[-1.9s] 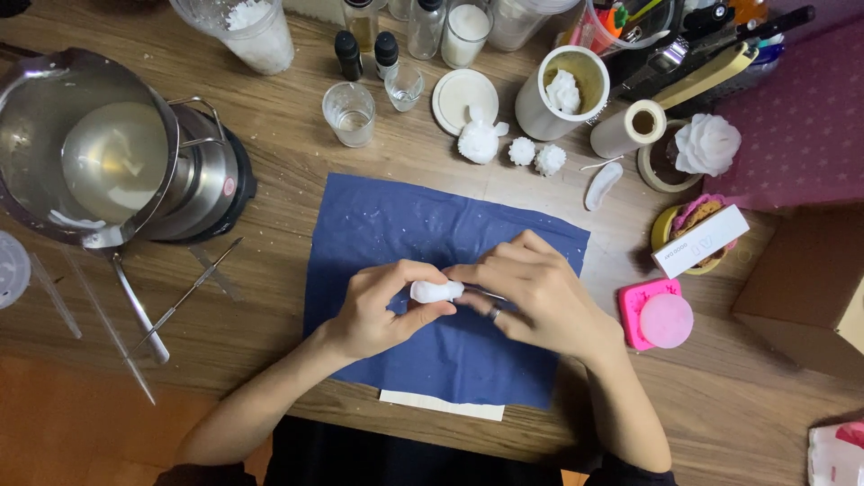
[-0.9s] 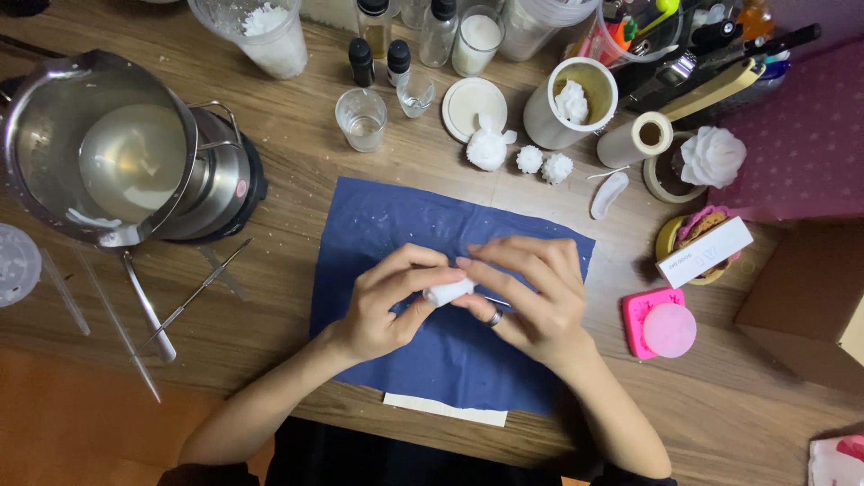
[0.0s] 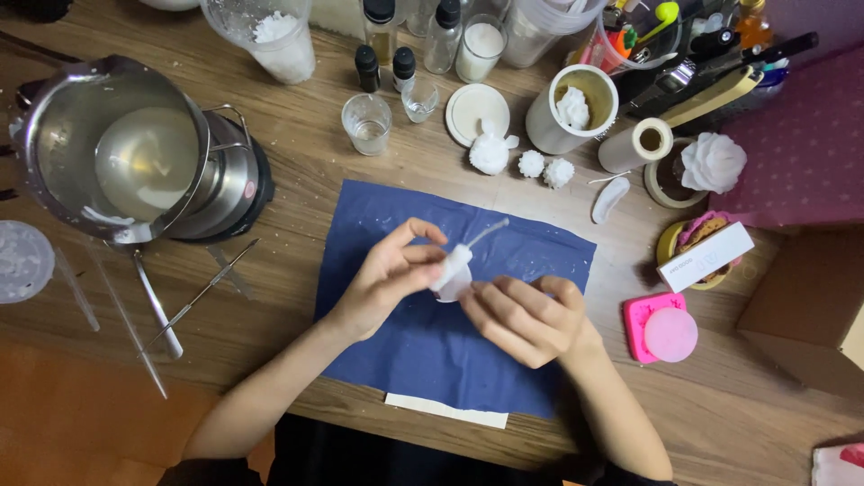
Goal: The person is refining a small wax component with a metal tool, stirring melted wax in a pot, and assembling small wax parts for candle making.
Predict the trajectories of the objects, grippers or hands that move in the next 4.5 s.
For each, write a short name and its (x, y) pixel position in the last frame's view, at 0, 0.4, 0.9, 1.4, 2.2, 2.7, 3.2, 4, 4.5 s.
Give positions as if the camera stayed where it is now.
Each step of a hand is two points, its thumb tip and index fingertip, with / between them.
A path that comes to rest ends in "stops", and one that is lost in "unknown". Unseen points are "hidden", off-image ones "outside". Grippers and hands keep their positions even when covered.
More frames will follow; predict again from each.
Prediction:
small white wax cylinder with wick: (452, 265) (439, 259) (410, 234) (429, 280) (214, 218) (75, 178) (144, 171) stops
thin white wax petal: (455, 285) (449, 289) (468, 259) (451, 239) stops
left hand: (437, 270)/(442, 245) (446, 274)/(452, 250) (415, 242)/(433, 235) (431, 302)/(449, 272) (203, 332)/(231, 304) (12, 273)/(73, 245) (74, 276)/(106, 260) (76, 288)/(96, 273) (69, 287)/(94, 274)
right hand: (480, 290)/(468, 300) (472, 298)/(465, 312) (503, 267)/(488, 260) (453, 338)/(456, 300) (34, 212)/(65, 211) (82, 122)/(84, 121) (178, 124)/(180, 132) (183, 104)/(183, 113) (190, 134)/(194, 135)

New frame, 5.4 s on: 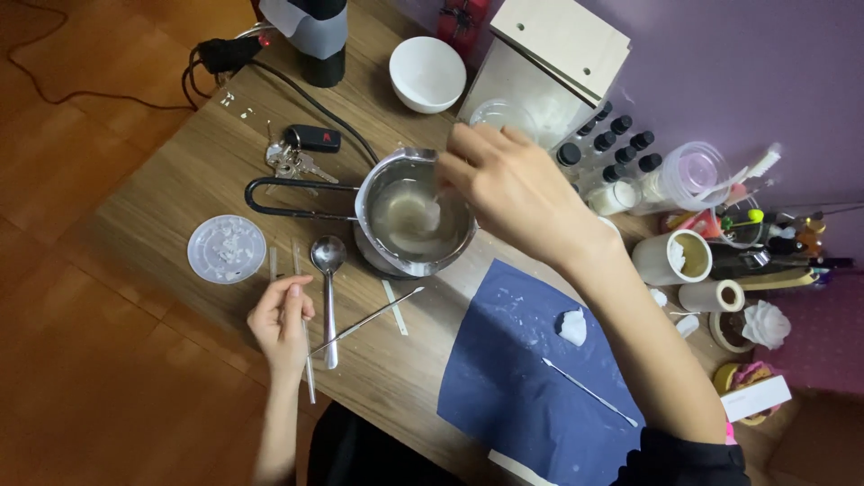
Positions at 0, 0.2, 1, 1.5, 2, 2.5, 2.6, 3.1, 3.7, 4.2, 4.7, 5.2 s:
small white wax cylinder with wick: (431, 216) (429, 202) (415, 224) (444, 208) (450, 207) (452, 208) (453, 208) (463, 221) (507, 217) (651, 338) (626, 336) (631, 332)
left hand: (296, 285)/(311, 280) (295, 284)/(311, 279) (295, 284)/(310, 278) (293, 286)/(308, 280) (288, 287)/(309, 281) (286, 290)/(309, 286) (288, 293)/(310, 289) (294, 296)/(315, 293) (439, 282)/(430, 256) (584, 323)/(597, 315) (573, 310)/(577, 311) (570, 312)/(574, 309)
right hand: (448, 181)/(453, 182) (443, 173)/(452, 171) (439, 183)/(439, 174) (452, 166)/(478, 156) (439, 174)/(473, 159) (447, 177)/(464, 163) (451, 183)/(464, 170) (472, 193)/(454, 203) (537, 189)/(529, 203) (663, 334)/(661, 339) (639, 341)/(642, 342) (645, 339)/(649, 346)

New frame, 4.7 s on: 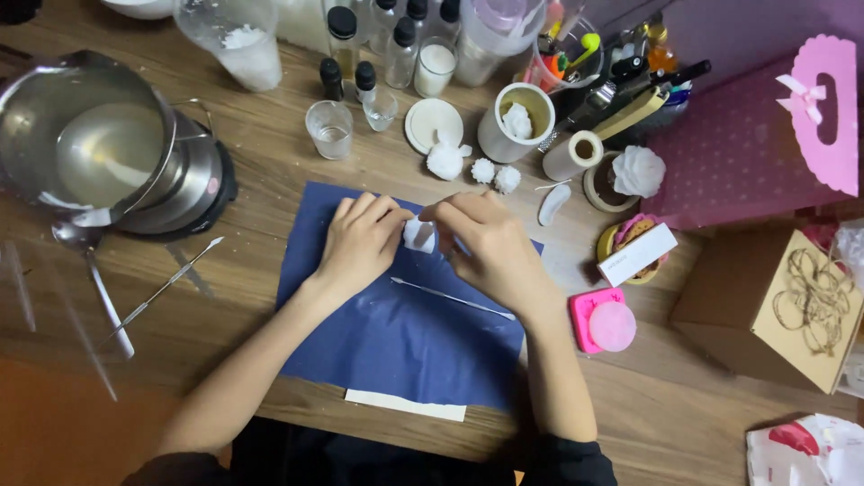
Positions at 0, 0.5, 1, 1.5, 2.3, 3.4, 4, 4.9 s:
small white wax cylinder with wick: (423, 234) (425, 227) (424, 228) (423, 232) (416, 252) (403, 240) (410, 235) (420, 257)
left hand: (401, 221)/(406, 221) (401, 225)/(405, 220) (402, 227)/(408, 222) (406, 234)/(415, 213) (419, 267)/(419, 243) (398, 237)/(400, 235) (422, 275)/(417, 224) (425, 261)/(436, 253)
right hand: (445, 235)/(435, 236) (450, 231)/(443, 238) (449, 234)/(443, 241) (451, 238)/(443, 244) (424, 237)/(425, 239) (399, 247)/(402, 229) (404, 248)/(417, 239) (419, 211)/(432, 211)

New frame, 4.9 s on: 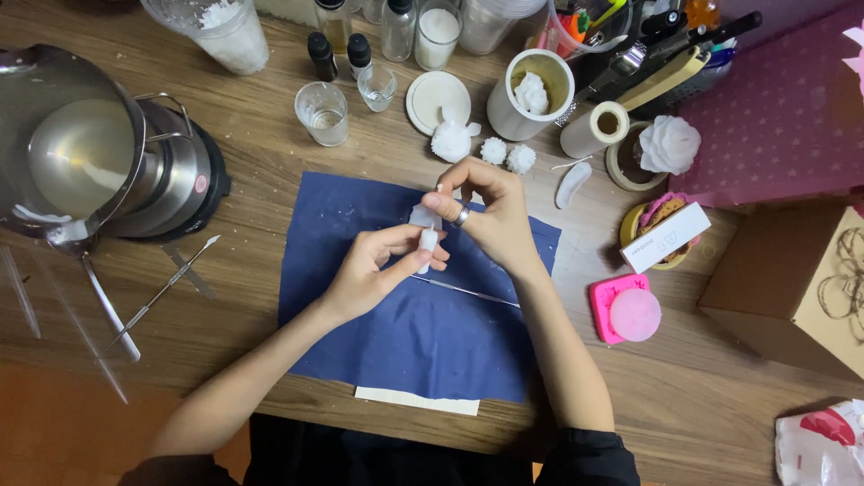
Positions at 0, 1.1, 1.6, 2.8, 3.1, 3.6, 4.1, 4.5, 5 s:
small white wax cylinder with wick: (427, 248) (393, 239) (406, 198) (402, 214) (401, 206) (395, 221) (386, 231) (378, 223) (382, 216)
left hand: (431, 254)/(444, 243) (362, 200)/(424, 207) (313, 206)/(356, 142) (337, 201)/(322, 134) (382, 212)/(388, 169) (386, 230)/(385, 193) (373, 228)/(373, 209) (364, 222)/(363, 200) (358, 213)/(363, 191)
right hand: (424, 199)/(438, 198) (425, 178)/(404, 168) (437, 174)/(386, 177) (421, 193)/(373, 196) (411, 200)/(377, 188) (381, 238)/(384, 204) (381, 246)/(385, 219) (373, 252)/(386, 205) (385, 238)/(390, 202)

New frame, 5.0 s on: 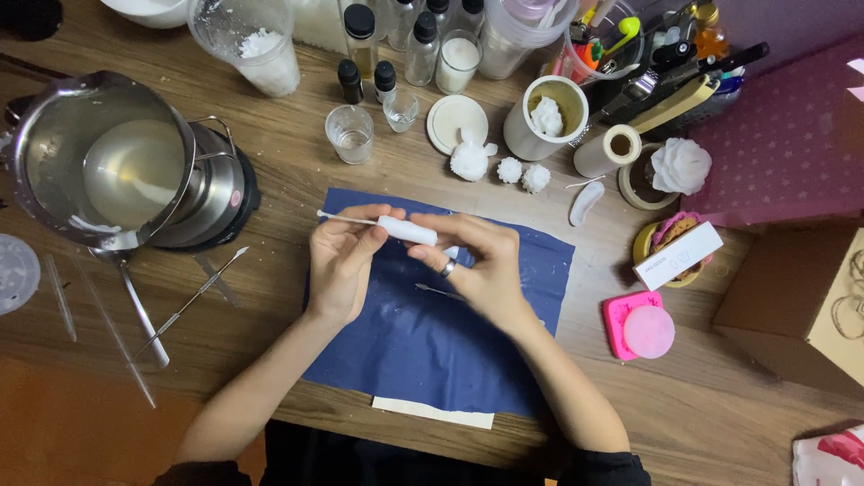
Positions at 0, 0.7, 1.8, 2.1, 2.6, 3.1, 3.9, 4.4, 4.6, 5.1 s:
small white wax cylinder with wick: (408, 231) (384, 207) (370, 214) (402, 227) (396, 229) (394, 229) (426, 271) (441, 262) stops
thin white wax petal: (450, 248) (450, 248) (422, 242) (193, 165) (150, 170) stops
left hand: (384, 227)/(388, 207) (360, 196)/(363, 179) (366, 192)/(384, 179) (394, 213)/(398, 221) (393, 204)/(390, 224) (392, 220)/(409, 191) (436, 274)/(428, 229) (437, 275)/(433, 245) (432, 271)/(430, 247) (429, 271)/(430, 251)
right hand: (411, 252)/(416, 218) (438, 266)/(444, 214) (418, 229)/(419, 223) (162, 176)/(183, 150) (153, 137)/(117, 133) (434, 249)/(437, 235) (424, 280)/(436, 261) (440, 267)/(447, 254) (446, 265)/(452, 253) (434, 274)/(438, 258)

